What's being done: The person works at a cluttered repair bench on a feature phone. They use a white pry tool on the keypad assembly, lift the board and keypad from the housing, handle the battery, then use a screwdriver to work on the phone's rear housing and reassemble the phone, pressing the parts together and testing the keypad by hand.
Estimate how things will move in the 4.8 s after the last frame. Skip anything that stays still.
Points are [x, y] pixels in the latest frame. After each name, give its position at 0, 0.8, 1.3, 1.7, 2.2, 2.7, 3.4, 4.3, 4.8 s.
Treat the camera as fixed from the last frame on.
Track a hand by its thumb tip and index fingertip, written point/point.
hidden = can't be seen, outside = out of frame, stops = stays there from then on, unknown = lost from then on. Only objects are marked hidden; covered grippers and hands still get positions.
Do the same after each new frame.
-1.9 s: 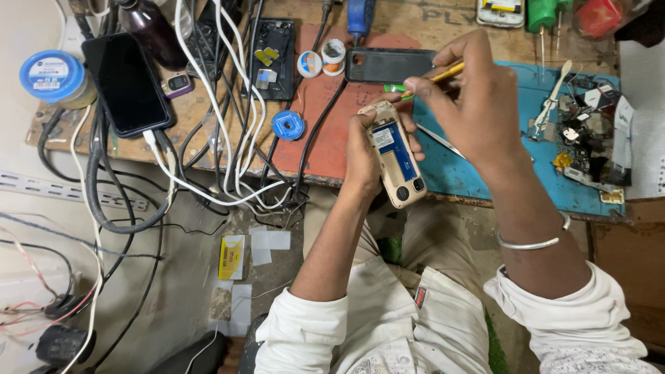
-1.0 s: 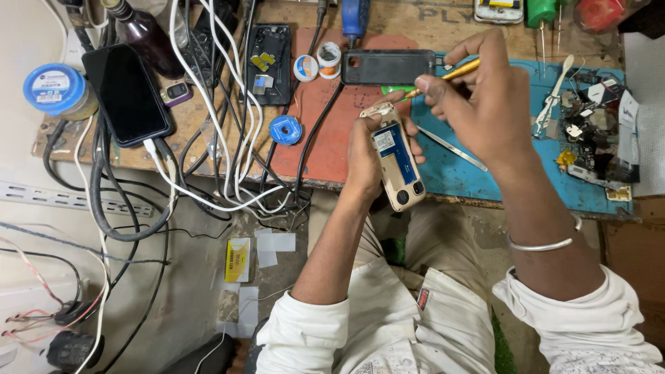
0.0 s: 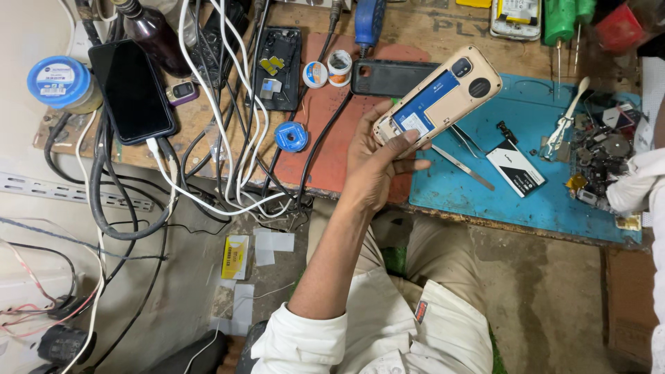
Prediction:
gold feature phone: [439, 102] [405, 124] [411, 126] [412, 126] [404, 127] [402, 128] [383, 144] [365, 169] [366, 169]
black and white phone battery: [515, 169] [529, 168] [501, 161] [495, 128] [431, 147] [407, 141] [385, 159] [368, 174] [369, 174]
left hand: [411, 135]/[393, 105] [384, 125]/[411, 100] [358, 115]/[416, 99] [353, 116]/[415, 104] [380, 117]/[401, 98] [381, 115]/[400, 89] [362, 138]/[375, 107] [348, 168]/[360, 144] [347, 168]/[360, 147]

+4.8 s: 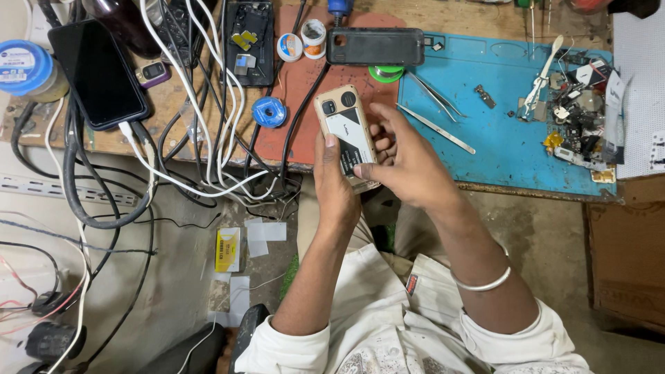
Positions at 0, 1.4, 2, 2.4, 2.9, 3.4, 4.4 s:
gold feature phone: [347, 138] [329, 144] [328, 159] [342, 169] [343, 168] [364, 152] [326, 117]
black and white phone battery: [349, 140] [320, 147] hidden hidden hidden hidden [331, 117]
left hand: [328, 137]/[340, 117] [345, 154]/[330, 122] [356, 179]/[341, 146] [354, 182]/[336, 158] [359, 179]/[342, 157] [348, 141]/[354, 109] [311, 116]/[335, 93]
right hand: [356, 172]/[370, 111] [394, 134]/[394, 116] [378, 185]/[385, 169] [376, 187]/[383, 158] [376, 180]/[378, 159] [389, 154]/[385, 154] [412, 79]/[413, 57]

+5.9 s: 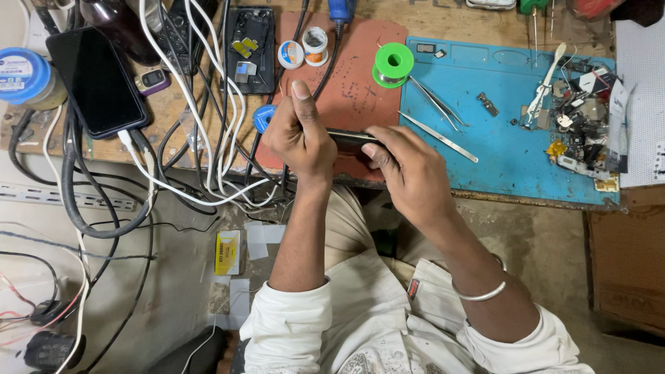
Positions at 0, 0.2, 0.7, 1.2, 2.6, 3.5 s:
gold feature phone: [341, 139] [340, 137] [371, 119] [369, 135] [396, 144] [383, 139]
black phone back cover: [343, 136] [341, 133] [354, 131] [366, 130] [394, 149] [382, 135]
left hand: [299, 88]/[308, 125] [301, 79]/[304, 120] [345, 120]/[336, 96] [356, 140]/[353, 123] [378, 161]/[375, 129] [348, 146]/[352, 132]
right hand: [365, 147]/[369, 130] [365, 147]/[369, 131] [408, 126]/[425, 91] [397, 135]/[392, 120] [417, 152]/[411, 127] [416, 146]/[422, 118]

